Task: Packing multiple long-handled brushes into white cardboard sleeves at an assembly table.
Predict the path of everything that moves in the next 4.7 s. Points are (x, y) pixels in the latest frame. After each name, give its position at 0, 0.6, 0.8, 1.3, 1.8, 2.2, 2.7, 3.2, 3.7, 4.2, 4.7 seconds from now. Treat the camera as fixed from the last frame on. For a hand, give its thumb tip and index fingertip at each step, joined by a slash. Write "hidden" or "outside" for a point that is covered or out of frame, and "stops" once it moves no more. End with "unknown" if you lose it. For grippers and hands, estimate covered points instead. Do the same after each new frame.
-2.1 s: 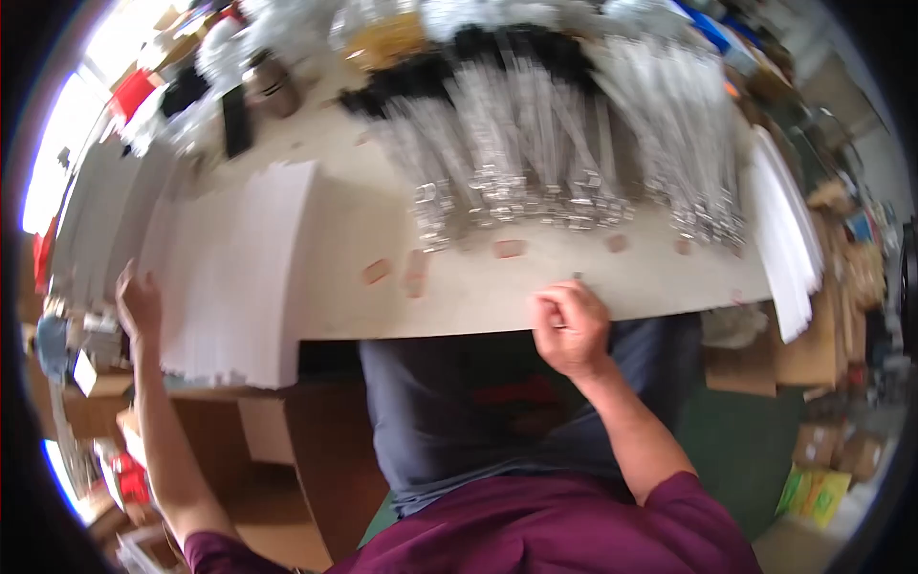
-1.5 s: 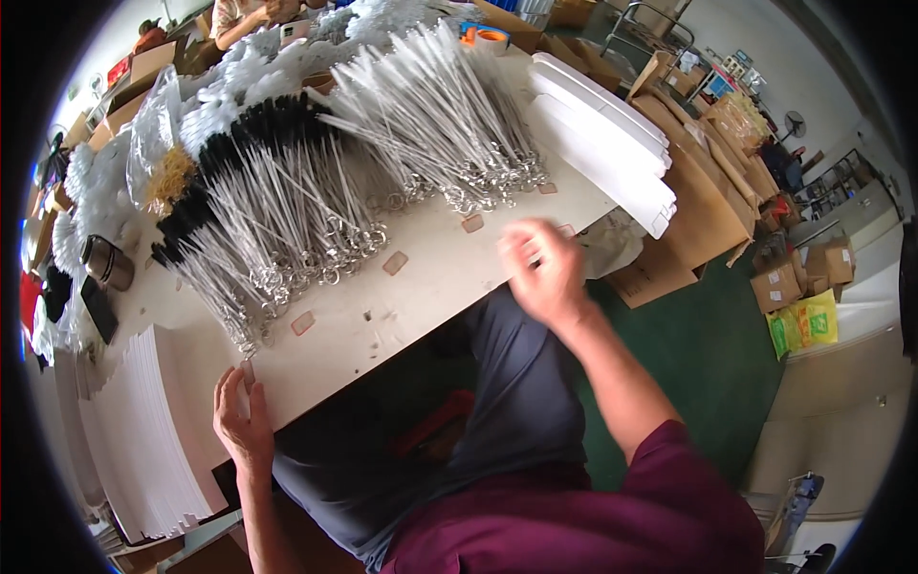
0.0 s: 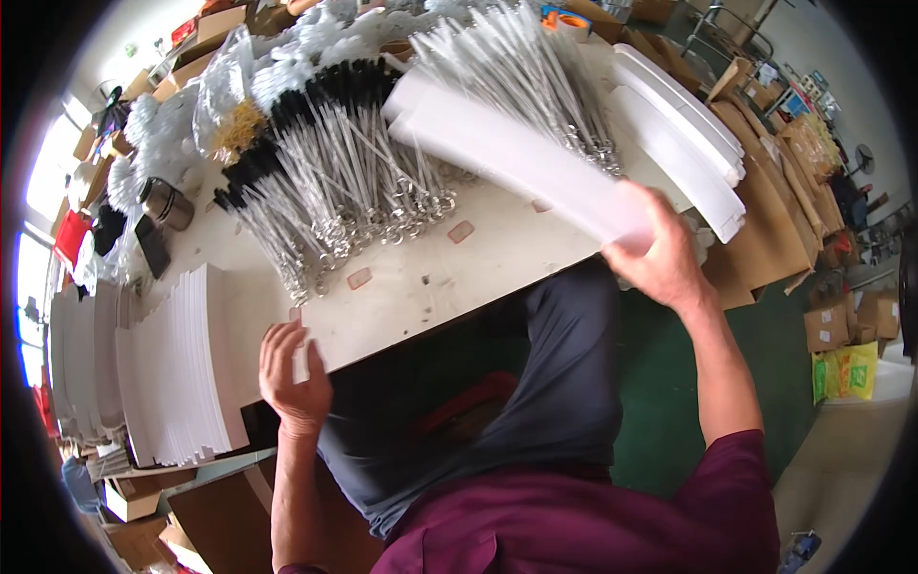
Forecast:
long white cardboard sleeve: (519, 158) (386, 320) (379, 323) (370, 325) (360, 325) (359, 327) (368, 327) (378, 327) (386, 316) (389, 301) (397, 311)
left hand: (305, 342)/(300, 329) (441, 330)/(426, 269) (427, 330)/(414, 276) (421, 328)/(407, 275) (424, 318)/(414, 269) (423, 321)/(416, 271) (426, 327)/(420, 280) (437, 324)/(427, 283) (410, 332)/(394, 282) (398, 325)/(373, 275) (406, 328)/(380, 291)
right hand: (613, 243)/(626, 185) (473, 316)/(440, 271) (482, 310)/(456, 264) (488, 296)/(482, 257) (464, 299)/(471, 267) (467, 296)/(466, 289) (476, 284)/(464, 296) (464, 316)/(440, 270) (457, 311)/(435, 261) (458, 298)/(439, 251) (464, 300)/(444, 262)

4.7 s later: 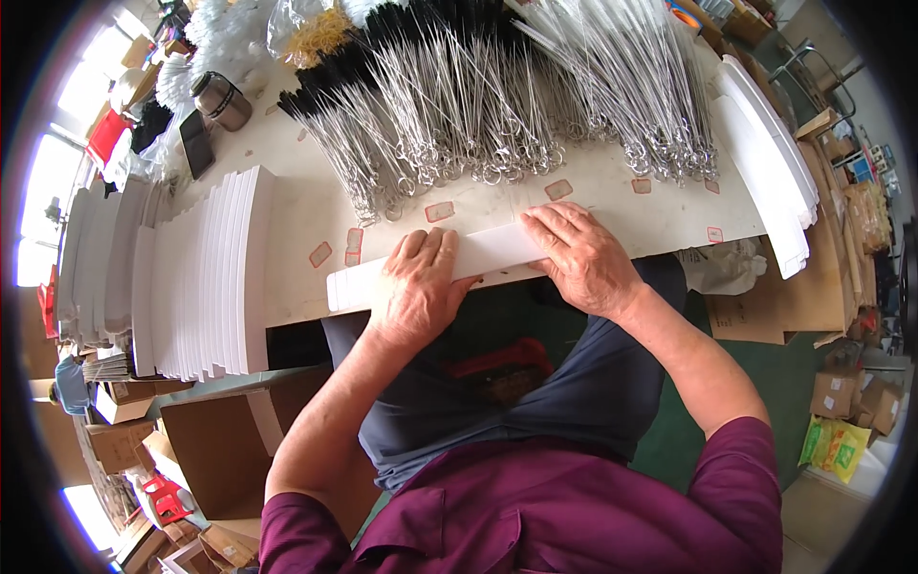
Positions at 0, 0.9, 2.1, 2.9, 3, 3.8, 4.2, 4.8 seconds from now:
long white cardboard sleeve: (466, 257) (470, 266) (428, 379) (431, 408) (431, 409) (437, 420) (416, 405) (412, 398)
left hand: (471, 277)/(452, 231) (400, 307)/(375, 253) (474, 368)/(453, 318) (487, 367)/(476, 324) (487, 367)/(476, 326) (499, 372)/(471, 319) (486, 372)/(468, 342) (481, 368)/(463, 328)
right hand: (538, 261)/(529, 216) (551, 271)/(559, 213) (506, 333)/(515, 297) (488, 350)/(489, 325) (489, 350)/(489, 324) (482, 347)/(487, 344) (493, 332)/(496, 345) (489, 342)/(487, 333)

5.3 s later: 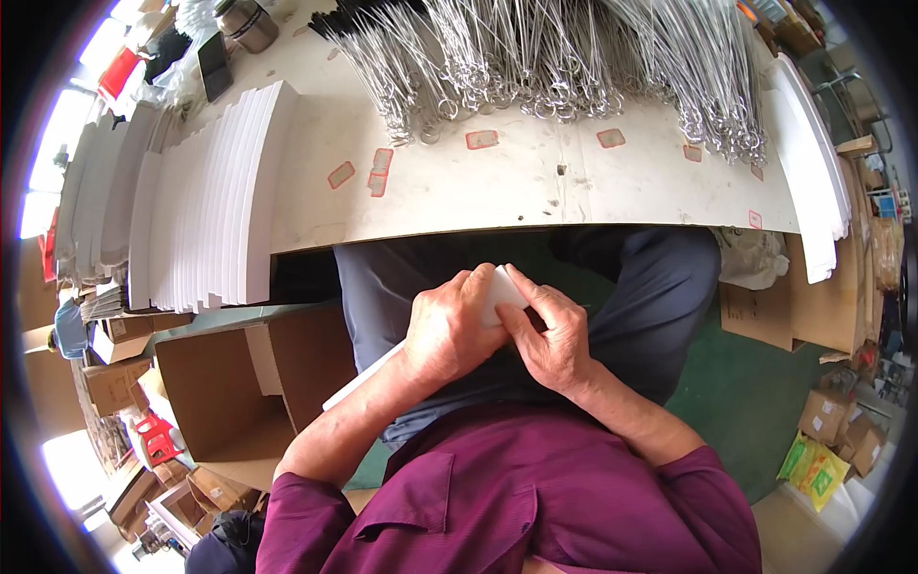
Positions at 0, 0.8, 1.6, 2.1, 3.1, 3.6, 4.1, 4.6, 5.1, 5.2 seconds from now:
long white cardboard sleeve: (426, 342) (314, 239) (312, 183) stops
bunch of black-bristled wire brushes: hidden hidden hidden (360, 65) (492, 48) (601, 114) (679, 158) (723, 167) stops
left hand: (503, 311)/(489, 269) (349, 192)/(311, 203) (386, 81)/(382, 89) (343, 27)/(342, 32) (516, 249)/(508, 242) (534, 285)/(538, 272) (488, 206)/(486, 197) (632, 107)/(625, 107) (645, 77)/(621, 73) (642, 78)/(619, 75)
right hand: (503, 306)/(510, 266) (568, 188)/(571, 176) (573, 186)/(573, 181) (403, 152)/(397, 114) (548, 31)/(464, 49) (617, 98)/(577, 100) (682, 154)/(656, 146) (725, 170)/(705, 165) (715, 172)/(696, 169) (715, 172)/(695, 169)

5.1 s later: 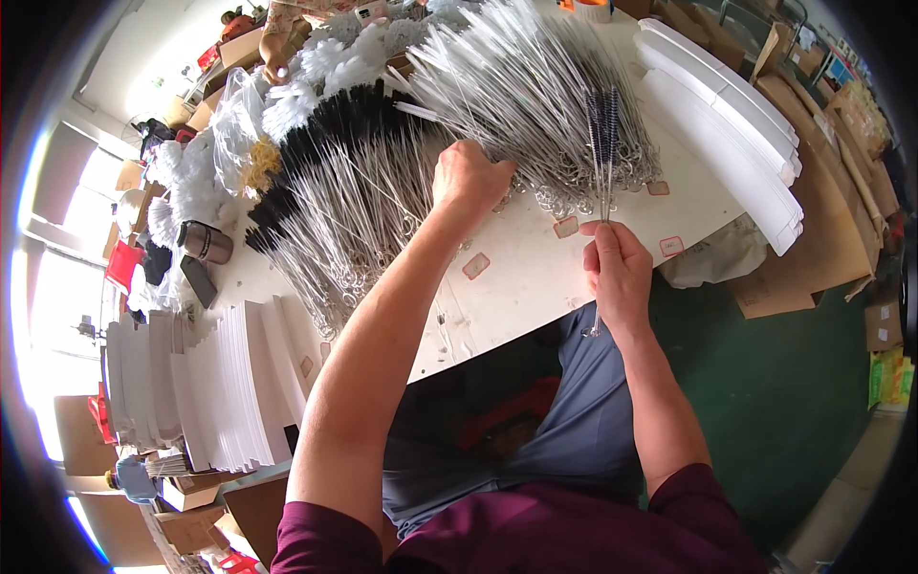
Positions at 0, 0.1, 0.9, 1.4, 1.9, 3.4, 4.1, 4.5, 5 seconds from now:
bunch of black-bristled wire brushes: (604, 212) (601, 213) (570, 191) (497, 160) (495, 154) (516, 107) (459, 337) (477, 332) (480, 340)
bunch of white-bristled wire brushes: hidden hidden (431, 154) (434, 162) (440, 156) (354, 191) (464, 363) (481, 366) (477, 374)
left hand: (504, 165)/(483, 175) (501, 168)/(482, 177) (459, 177)/(457, 187) (459, 174)/(462, 185) (441, 137)/(445, 145) (357, 221)/(375, 228) (404, 375)/(410, 376) (392, 376)/(399, 369) (367, 365)/(380, 369)
right hand: (600, 226)/(580, 234) (599, 226)/(579, 235) (570, 201)/(550, 218) (515, 161)/(521, 171) (499, 154)/(502, 172) (516, 109)/(497, 121) (466, 340)/(484, 349) (484, 342)/(502, 354) (487, 352)/(503, 363)

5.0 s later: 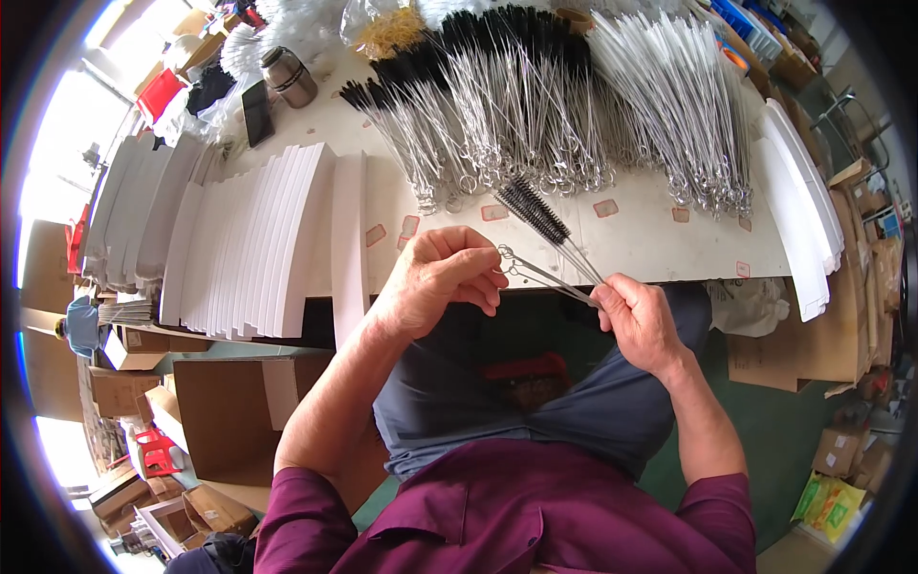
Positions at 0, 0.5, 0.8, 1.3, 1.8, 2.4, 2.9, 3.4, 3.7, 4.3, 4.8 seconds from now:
long white cardboard sleeve: (349, 255) (349, 255) (349, 255) (349, 255) (349, 255) (349, 255) (353, 259) (334, 251) (324, 239) (297, 239) (310, 235)
bunch of black-bristled wire brushes: (591, 274) (560, 301) (544, 300) (540, 304) (545, 303) (544, 306) (548, 303) (544, 312) (524, 338) (499, 343) (497, 344)
bunch of white-bristled wire brushes: (591, 301) (554, 324) (537, 309) (536, 309) (541, 309) (541, 312) (544, 306) (541, 317) (518, 344) (499, 351) (497, 351)
left hand: (489, 250)/(494, 261) (453, 258)/(471, 251) (435, 231)/(451, 218) (440, 237)/(456, 224) (444, 234)/(454, 221) (474, 285)/(485, 273) (384, 275)/(338, 271) (328, 263)/(358, 257) (334, 238)/(352, 209) (312, 226)/(324, 204) (325, 231)/(348, 212)
right hand: (600, 286)/(597, 305) (570, 314)/(564, 340) (558, 320)/(543, 333) (556, 328)/(543, 327) (556, 326)/(549, 327) (555, 326)/(548, 319) (558, 322)/(547, 333) (554, 329)/(544, 340) (539, 357)/(529, 370) (520, 361)/(512, 366) (517, 362)/(513, 376)

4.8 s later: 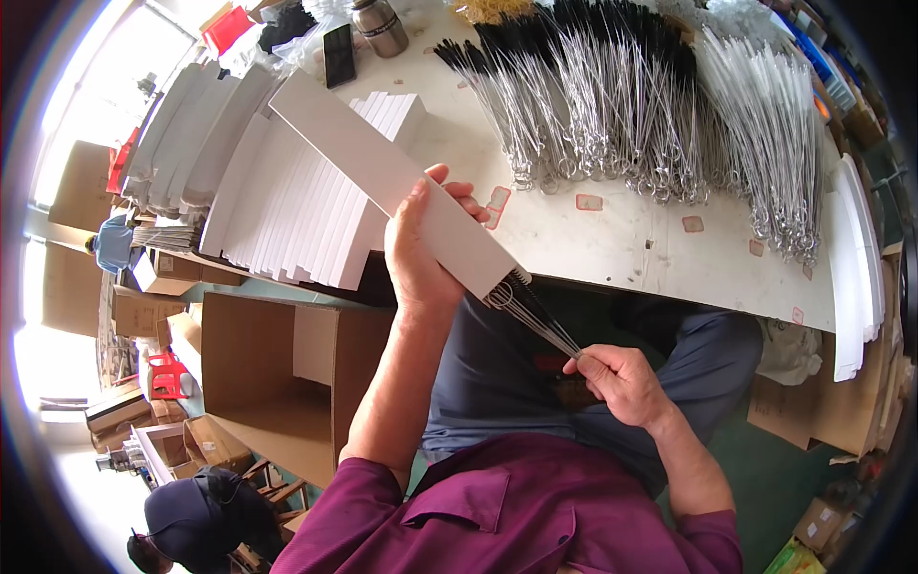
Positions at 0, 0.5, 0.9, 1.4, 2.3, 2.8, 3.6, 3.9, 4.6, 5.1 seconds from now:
long white cardboard sleeve: (396, 184) (457, 219) (491, 261) (478, 346) (489, 346) stops
bunch of black-bristled wire brushes: (562, 336) (525, 289) (547, 303) (526, 340) (516, 336) (500, 344) stops
bunch of white-bristled wire brushes: (561, 343) (522, 293) (544, 307) (526, 345) (518, 340) (500, 348) stops
left hand: (414, 183)/(438, 169) (482, 228)/(518, 230) (531, 368)/(533, 332) (520, 359)/(528, 329) (530, 349)/(522, 315) (540, 351)/(526, 310) (548, 355)/(524, 310) (542, 353)/(522, 312) (543, 352)/(524, 311) (545, 349)/(525, 320)
right hand: (580, 358)/(570, 371) (551, 327)/(543, 304) (599, 346)/(590, 332) (604, 352)/(603, 321) (609, 297)/(601, 305) (588, 311)/(590, 308) (579, 318)/(582, 306) (598, 310)/(602, 305) (595, 313)/(599, 309) (582, 313)/(592, 297)

